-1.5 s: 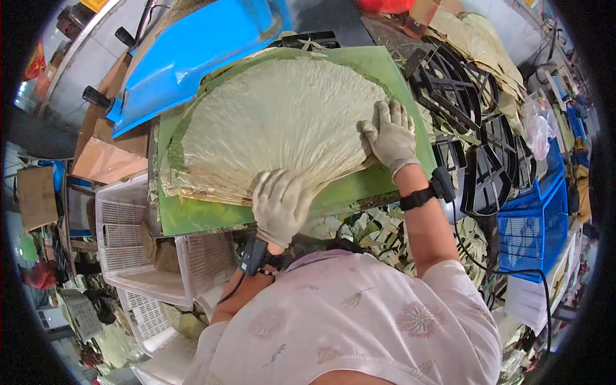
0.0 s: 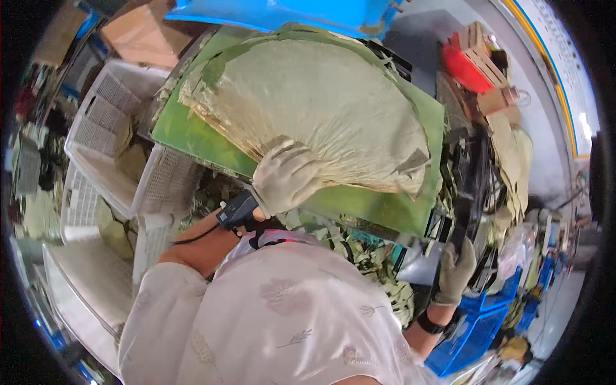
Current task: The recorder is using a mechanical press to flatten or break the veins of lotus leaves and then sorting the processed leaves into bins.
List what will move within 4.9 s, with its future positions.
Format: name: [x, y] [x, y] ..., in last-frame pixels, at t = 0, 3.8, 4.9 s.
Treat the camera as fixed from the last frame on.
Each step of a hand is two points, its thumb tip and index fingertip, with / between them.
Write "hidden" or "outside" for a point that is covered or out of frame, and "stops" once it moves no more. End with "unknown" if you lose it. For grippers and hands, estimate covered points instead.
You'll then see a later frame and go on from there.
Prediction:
stack of dried lotus leaves: [313, 111] [330, 112] [330, 112]
black fan-shaped cutting die: [469, 188] [371, 115] [450, 168]
blue press swing head: [284, 13] [284, 13] [382, 75]
left hand: [317, 181]/[321, 167] [215, 86]/[202, 50] [166, 80]/[170, 76]
right hand: [451, 246]/[457, 239] [342, 108]/[358, 94] [398, 127]/[385, 131]

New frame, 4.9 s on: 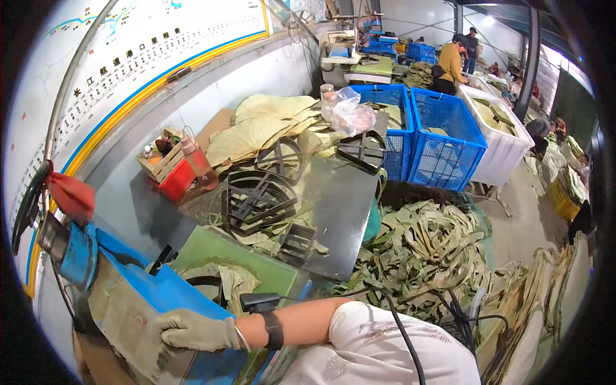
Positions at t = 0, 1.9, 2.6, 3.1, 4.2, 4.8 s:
stack of dried lotus leaves: [221, 287] [221, 287] [221, 287] [188, 338] [198, 353] [211, 339]
black fan-shaped cutting die: [202, 289] [190, 341] [181, 331] [182, 331] [195, 348] [269, 229]
blue press swing head: [154, 313] [161, 358] [119, 321] stops
bundle of lotus leaf trimmings: hidden [219, 379] [201, 364] [361, 166] hidden hidden
left hand: outside outside [161, 378]/[148, 375] [225, 344]/[214, 337] [250, 357]/[234, 360] [242, 361]/[219, 357]
right hand: [166, 341]/[169, 346] [238, 343]/[219, 345] [238, 327]/[213, 324] [430, 151]/[438, 140] [224, 331]/[220, 334] [314, 246]/[305, 244]

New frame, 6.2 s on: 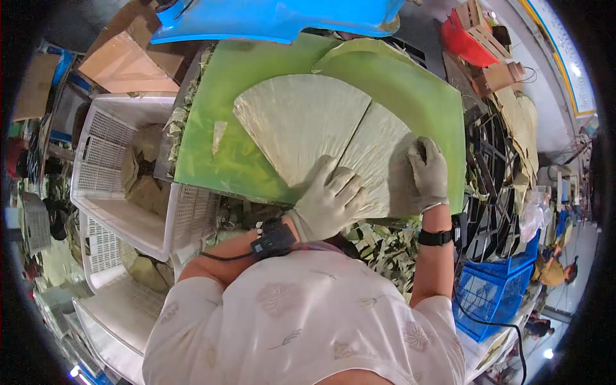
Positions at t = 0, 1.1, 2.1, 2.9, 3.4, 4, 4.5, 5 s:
stack of dried lotus leaves: [313, 130] [294, 122] [272, 177] [159, 234] [132, 277] [116, 284] [101, 355] [139, 353]
wedge-shaped stack of cut leaves: [385, 164] [409, 153] [309, 172] [214, 168] [160, 242] [146, 242] [147, 275] [147, 275]
left hand: [354, 212]/[362, 191] [359, 194]/[357, 170] [273, 207]/[277, 188] [182, 252]/[168, 242] [141, 287]/[145, 285] [121, 288]/[122, 286] [111, 360]/[110, 358] [142, 353]/[147, 354]
right hand: [410, 149]/[420, 139] [479, 143]/[450, 126] [309, 128]/[329, 108] [240, 134]/[237, 128] [182, 140]/[186, 113] [161, 149]/[163, 129] [133, 174]/[131, 158] [133, 226]/[129, 212]

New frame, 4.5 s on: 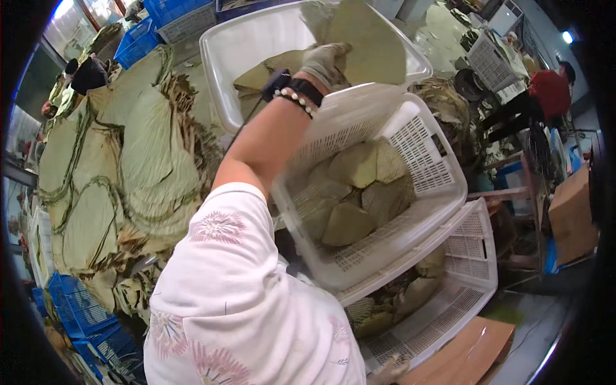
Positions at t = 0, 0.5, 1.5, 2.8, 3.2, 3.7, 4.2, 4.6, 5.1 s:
stack of dried lotus leaves: [364, 43] [313, 68] [294, 71] stops
bunch of whole lotus leaves: [154, 159] [154, 159] [154, 159] [192, 167] [183, 169] [186, 163] [194, 171] [173, 178] [149, 177]
left hand: [344, 45]/[346, 45] [309, 72]/[303, 73] [362, 242]/[367, 227] [198, 104]/[204, 96] [178, 119]/[194, 102] [181, 122]/[195, 108] [203, 130]/[213, 126] [184, 132]/[196, 128] [149, 136]/[151, 130]
right hand: [398, 354]/[407, 356] [383, 309]/[396, 307] [379, 255]/[385, 246] [142, 364]/[135, 348] outside/[131, 377] outside outside [286, 324]/[297, 309] [288, 311]/[293, 304]

